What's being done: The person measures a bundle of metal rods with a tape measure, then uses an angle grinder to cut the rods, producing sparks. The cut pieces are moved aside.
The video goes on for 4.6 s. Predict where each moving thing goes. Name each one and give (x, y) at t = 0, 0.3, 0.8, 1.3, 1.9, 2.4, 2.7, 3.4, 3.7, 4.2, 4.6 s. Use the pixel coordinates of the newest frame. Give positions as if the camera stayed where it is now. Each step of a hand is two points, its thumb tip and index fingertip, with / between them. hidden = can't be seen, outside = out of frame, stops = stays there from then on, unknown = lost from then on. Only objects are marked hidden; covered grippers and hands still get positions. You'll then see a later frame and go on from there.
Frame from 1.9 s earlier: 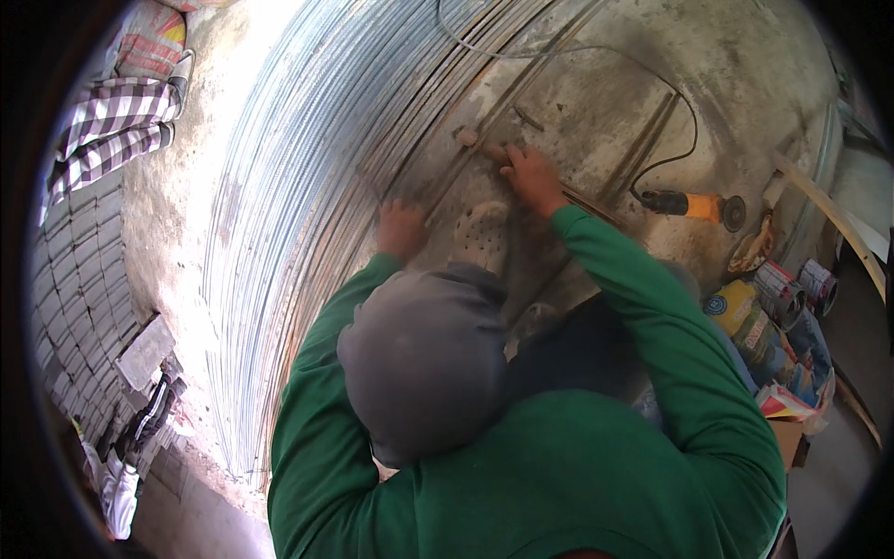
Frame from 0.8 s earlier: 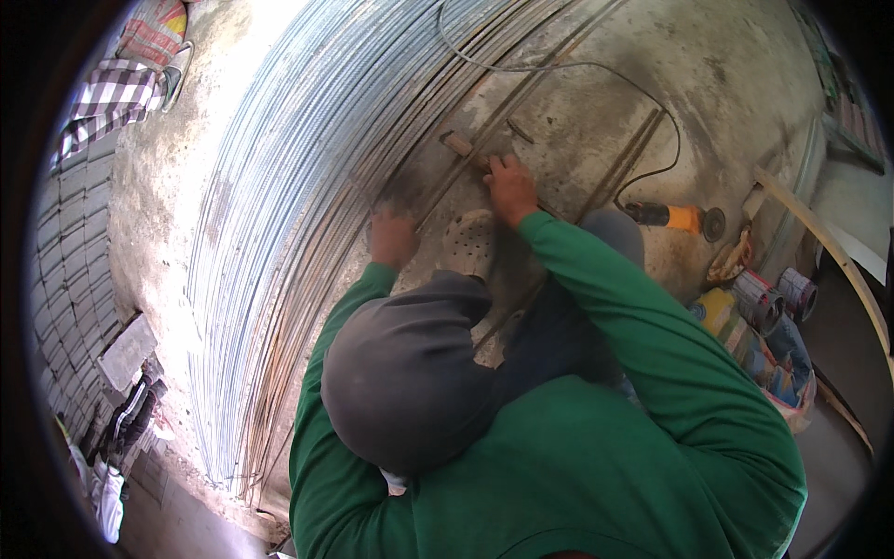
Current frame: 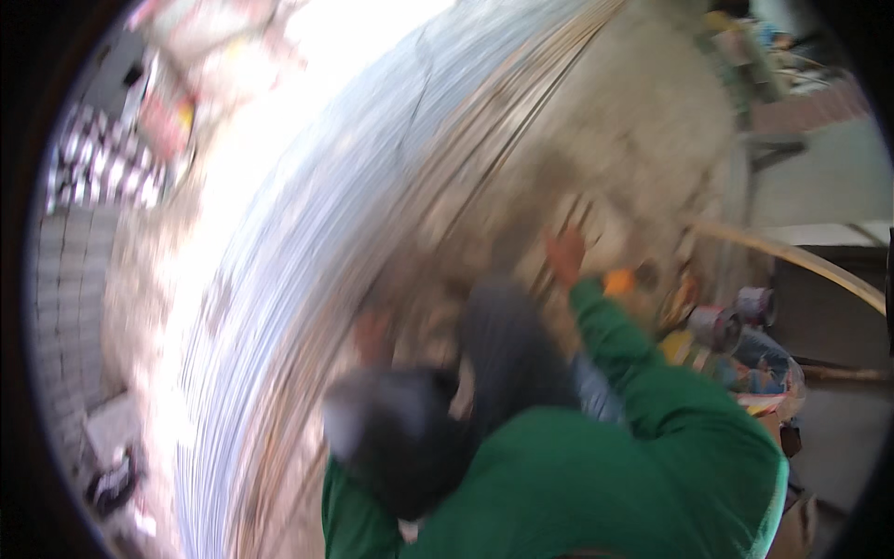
orange and black angle grinder: (619, 282) (602, 271) (602, 273) (629, 125) hidden (375, 150) (422, 173) (184, 243) (349, 148) (420, 107) (441, 133)
left hand: (386, 333)/(385, 317) (366, 329)/(346, 317) (322, 335)/(304, 325) (290, 220)/(284, 215) (145, 265)/(166, 228) (279, 322)/(275, 309) (237, 327)/(239, 336) (130, 422)/(119, 407) (297, 373)/(303, 370) (442, 178)/(426, 149) (442, 211)/(454, 173)
right hand: (545, 232)/(569, 221) (596, 256)/(610, 274) (590, 258)/(587, 265) (624, 128)/(611, 120) unknown

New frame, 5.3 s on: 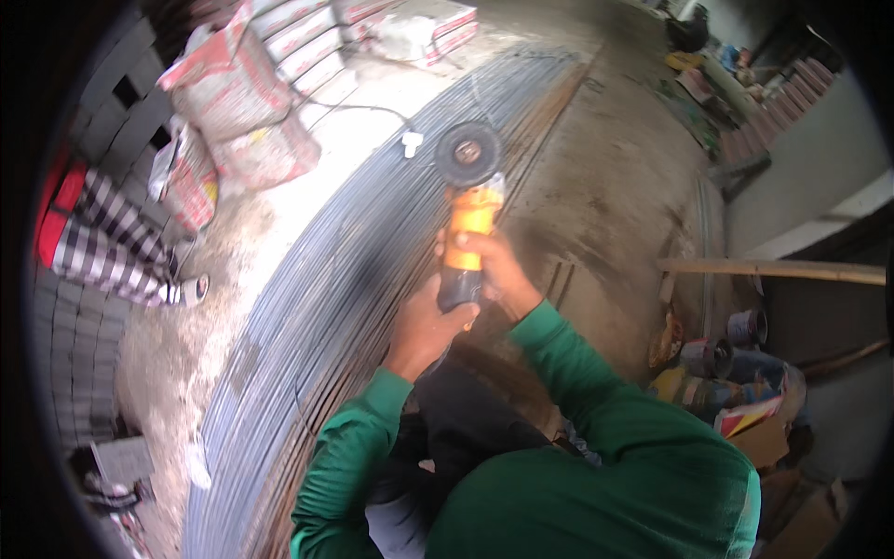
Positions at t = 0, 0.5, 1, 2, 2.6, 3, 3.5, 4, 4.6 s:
orange and black angle grinder: (468, 235) (512, 239) (518, 217) (528, 237) (564, 221) (530, 278) (488, 322) (494, 315) (498, 320)
left hand: (474, 307)/(454, 290) (491, 335)/(472, 302) (485, 299)/(472, 274) (483, 311)/(475, 270) (279, 337)/(255, 263) (277, 384)/(240, 339) (272, 407)/(245, 367) (262, 410)/(235, 377) (265, 408)/(244, 382)
right hand: (459, 237)/(450, 223) (519, 232)/(491, 225) (519, 199)/(500, 189) (523, 227)/(512, 216) (557, 217)/(546, 213) (526, 287)/(521, 282) (488, 337)/(488, 329) (495, 331)/(493, 317) (497, 334)/(497, 322)

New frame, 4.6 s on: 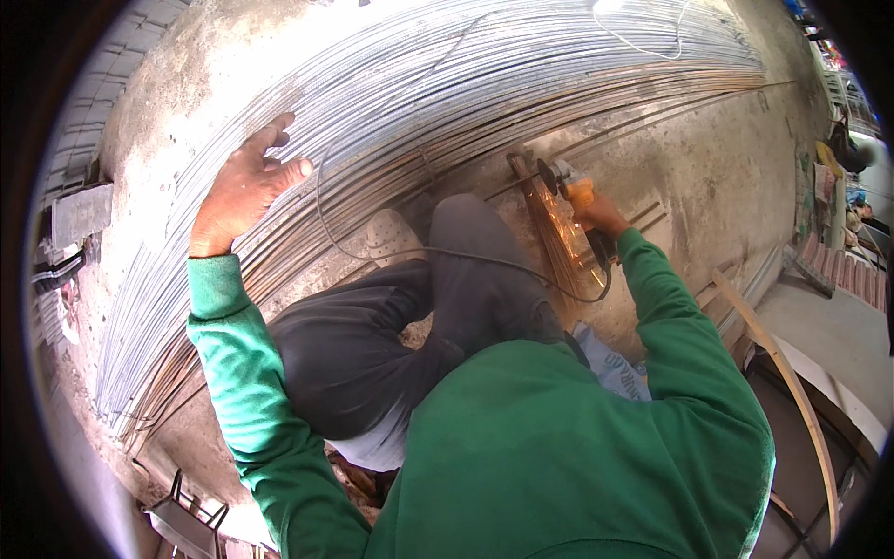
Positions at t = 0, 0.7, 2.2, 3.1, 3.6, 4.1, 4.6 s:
orange and black angle grinder: (583, 204) (578, 200) (578, 187) stops

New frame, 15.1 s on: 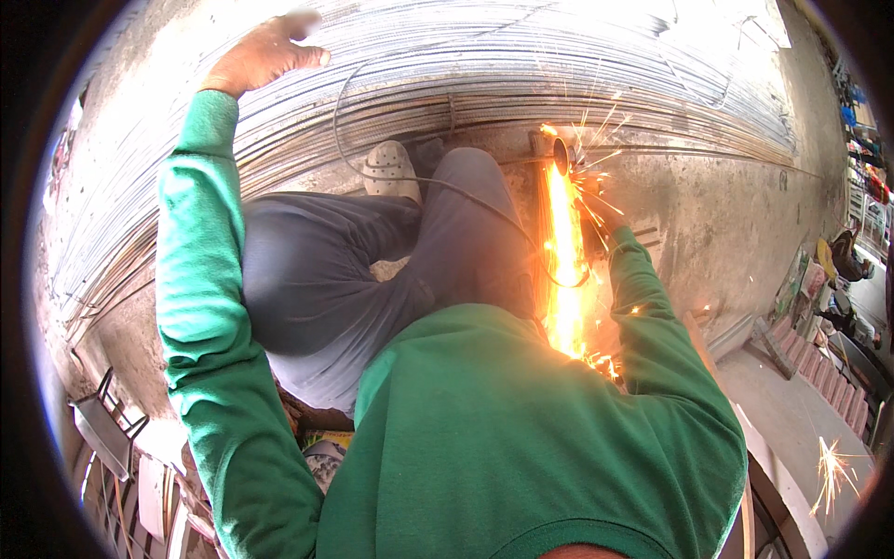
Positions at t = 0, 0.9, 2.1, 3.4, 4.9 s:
orange and black angle grinder: (587, 186) (586, 185) (683, 202) (683, 190) (697, 220)
left hand: (328, 58)/(312, 16) (323, 59)/(311, 16) (617, 202)/(619, 166) outside (414, 141)/(433, 108)
right hand: (575, 197)/(578, 189) (576, 198)/(578, 193) (689, 196)/(687, 187) (708, 197)/(699, 177) (712, 227)/(701, 204)

